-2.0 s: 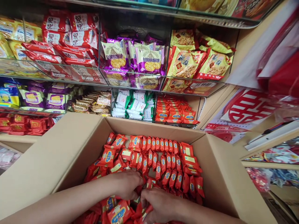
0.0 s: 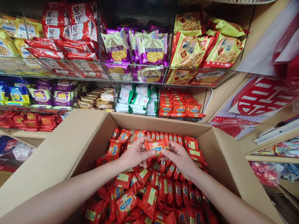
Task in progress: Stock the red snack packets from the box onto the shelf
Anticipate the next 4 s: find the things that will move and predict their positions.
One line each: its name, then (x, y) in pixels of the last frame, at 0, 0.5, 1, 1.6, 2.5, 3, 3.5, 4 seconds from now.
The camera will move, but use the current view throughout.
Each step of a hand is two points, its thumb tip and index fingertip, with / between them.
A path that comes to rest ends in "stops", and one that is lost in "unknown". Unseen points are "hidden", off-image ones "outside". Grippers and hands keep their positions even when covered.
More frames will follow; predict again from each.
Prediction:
red snack packet: (156, 147) (177, 121) (169, 110) (174, 110) (180, 110) stops
left hand: (157, 151)/(153, 143) (156, 154)/(154, 150) (155, 160)/(155, 155) (154, 164)/(156, 162) (152, 172)/(155, 170) (149, 174)/(154, 171) (148, 177)/(150, 172) (147, 177)/(151, 173)
right hand: (163, 149)/(161, 144) (174, 127)/(180, 119) (170, 112)/(165, 106) (168, 111)/(164, 107) (185, 112)/(179, 113) (190, 112)/(183, 112) (191, 116)/(190, 114) (194, 112)/(192, 112)

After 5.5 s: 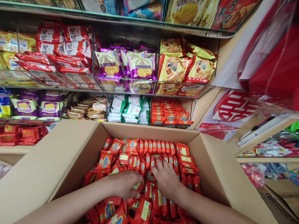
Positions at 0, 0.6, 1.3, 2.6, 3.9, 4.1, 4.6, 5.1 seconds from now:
red snack packet: hidden (153, 169) (150, 162) (164, 139) (172, 119) stops
left hand: (139, 196)/(144, 186) (139, 191)/(145, 182) (150, 161)/(151, 162) (146, 165)/(146, 145) (142, 165)/(148, 156) (142, 165)/(148, 158) (146, 152)/(156, 142) (171, 124)/(169, 113)
right hand: (159, 180)/(154, 171) (156, 187)/(151, 175) (157, 161)/(156, 157) (164, 150)/(163, 140) (175, 119)/(175, 115) (175, 119)/(175, 116) (176, 119)/(173, 116) (181, 119)/(180, 111)

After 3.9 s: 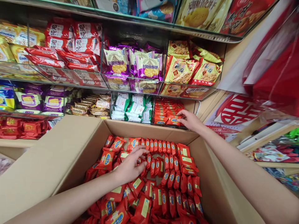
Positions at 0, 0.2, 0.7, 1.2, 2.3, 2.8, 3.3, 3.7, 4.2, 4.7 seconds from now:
left hand: (144, 163)/(150, 155) (144, 163)/(151, 156) (149, 151)/(159, 141) (174, 125)/(172, 113) (166, 121)/(168, 114) (163, 118)/(166, 113) (166, 121)/(172, 113) (166, 121)/(171, 113) (135, 182)/(145, 174) (132, 195)/(140, 183)
right hand: (178, 120)/(177, 116) (177, 119)/(178, 116) (178, 120)/(176, 117) (183, 120)/(183, 112) (179, 122)/(178, 114) (176, 121)/(177, 116) (176, 123)/(177, 116) (181, 121)/(183, 113) (166, 175)/(159, 158) (170, 134)/(168, 127)

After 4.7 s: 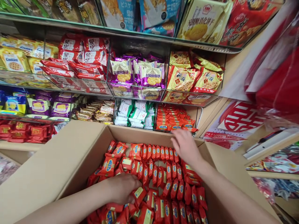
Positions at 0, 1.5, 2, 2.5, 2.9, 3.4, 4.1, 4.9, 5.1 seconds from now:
red snack packet: hidden hidden hidden hidden (149, 163) (149, 163) (144, 178) (149, 169) (148, 169)

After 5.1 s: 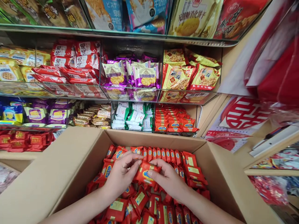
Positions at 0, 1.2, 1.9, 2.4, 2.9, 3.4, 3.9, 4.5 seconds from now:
red snack packet: hidden hidden hidden hidden hidden (147, 188) (153, 166) (153, 163)
left hand: (141, 162)/(144, 161) (144, 192)/(155, 190) unknown

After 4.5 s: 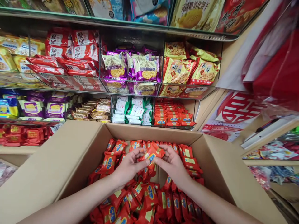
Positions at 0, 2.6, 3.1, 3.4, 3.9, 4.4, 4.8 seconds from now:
red snack packet: (150, 194) (150, 194) (150, 194) (146, 203) (139, 186) (148, 162) (149, 160)
left hand: (152, 161)/(149, 153) (140, 204)/(145, 198) (136, 212)/(140, 200) (135, 209)/(137, 202) (144, 178)/(150, 174) (144, 151)/(149, 153) (144, 152)/(147, 153)
right hand: (154, 160)/(156, 151) (168, 126)/(165, 125) (158, 195)/(152, 189) (149, 214)/(142, 193) (144, 193)/(143, 185) (152, 164)/(152, 160) (157, 158)/(158, 164)

